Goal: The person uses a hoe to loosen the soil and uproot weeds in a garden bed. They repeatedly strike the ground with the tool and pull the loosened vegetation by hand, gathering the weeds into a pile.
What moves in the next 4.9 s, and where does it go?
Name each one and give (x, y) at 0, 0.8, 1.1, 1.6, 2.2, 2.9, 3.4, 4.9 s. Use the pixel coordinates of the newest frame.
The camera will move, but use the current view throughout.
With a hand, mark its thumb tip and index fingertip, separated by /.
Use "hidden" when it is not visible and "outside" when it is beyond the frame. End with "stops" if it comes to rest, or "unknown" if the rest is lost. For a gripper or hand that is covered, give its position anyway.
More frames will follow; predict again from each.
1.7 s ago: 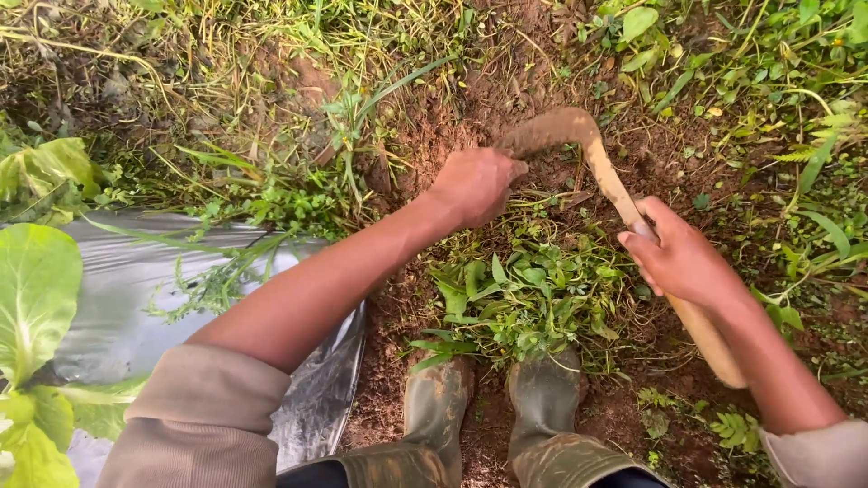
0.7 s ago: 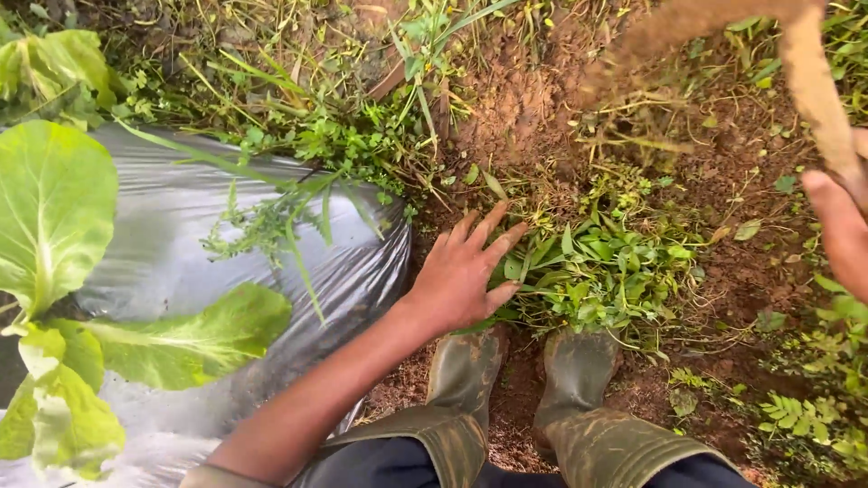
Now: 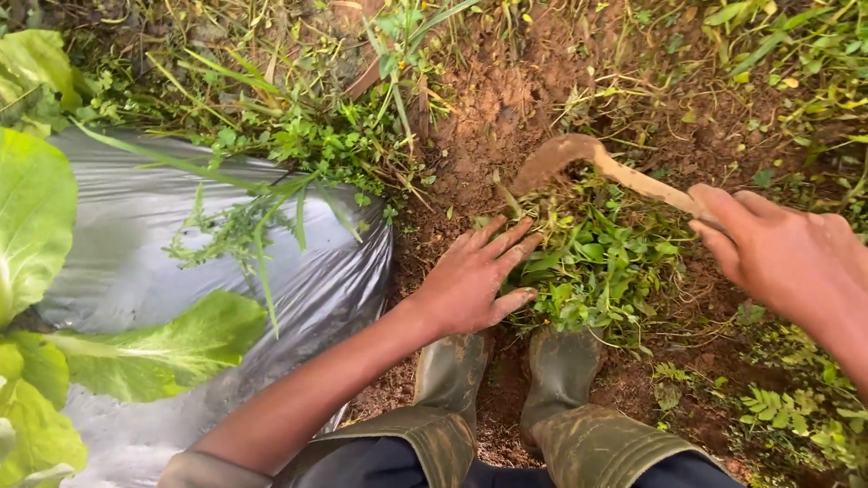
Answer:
curved hand hoe with wooden handle: (654, 190) (689, 206) (709, 268) (749, 316) outside outside outside outside
pile of pulled green weeds: (590, 262) (588, 268) (580, 271) (577, 284) (538, 269) stops
left hand: (536, 295)/(542, 236) (569, 256)/(569, 186) (597, 222)/(584, 161) (629, 285)/(630, 227) (679, 280)/(655, 232) (731, 161)/(701, 121) (839, 158)/(814, 140) (833, 32)/(851, 25)
right hand: (698, 227)/(694, 193) (712, 264)/(706, 223) (703, 326)/(714, 285) (755, 391)/(755, 334) (854, 310)/outside outside outside outside

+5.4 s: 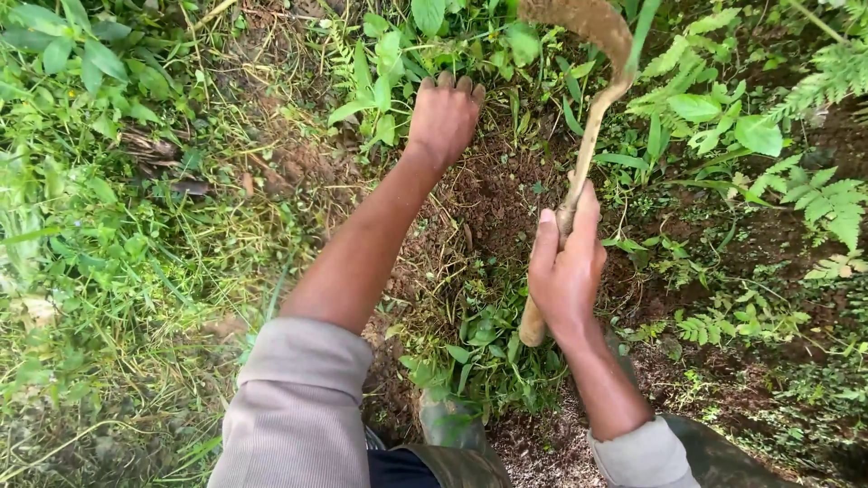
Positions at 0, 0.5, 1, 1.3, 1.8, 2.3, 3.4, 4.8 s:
curved hand hoe with wooden handle: (583, 163) (564, 183) (579, 160) (561, 187) (563, 198) (546, 196) (531, 261) (550, 211)
clump of broad-leaved weeds: (384, 92) (387, 85) (382, 92) (379, 91) (372, 92) (365, 105) (362, 121) (357, 134)
left hand: (463, 116)/(481, 88) (464, 118)/(476, 98) (455, 117)/(479, 96) (450, 108)/(482, 95) (450, 111)/(478, 92) (443, 111)/(467, 86) (437, 125)/(453, 112) (428, 147)/(443, 136)
right hand: (548, 215)/(567, 183) (550, 226)/(564, 191) (554, 210)/(575, 175) (548, 226)/(554, 201) (543, 239)/(546, 216) (526, 227)/(532, 204) (523, 290)/(527, 254) (514, 243)/(522, 212)

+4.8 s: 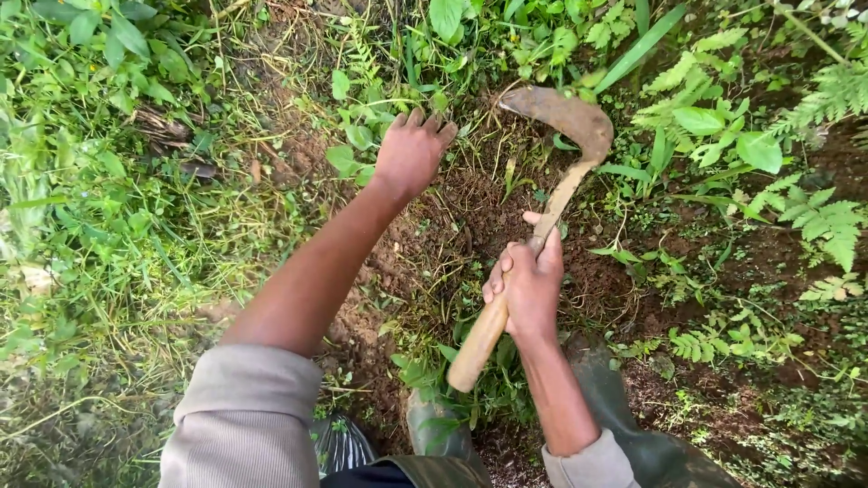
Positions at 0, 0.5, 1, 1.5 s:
curved hand hoe with wooden handle: (551, 214) (530, 212) (540, 222) (580, 232)
left hand: (435, 145)/(450, 136) (432, 157)/(443, 136) (444, 170)/(441, 142) (495, 116)/(504, 82)
right hand: (513, 244)/(523, 214) (502, 238)/(502, 208) (521, 248)/(513, 215) (527, 277)/(543, 247)

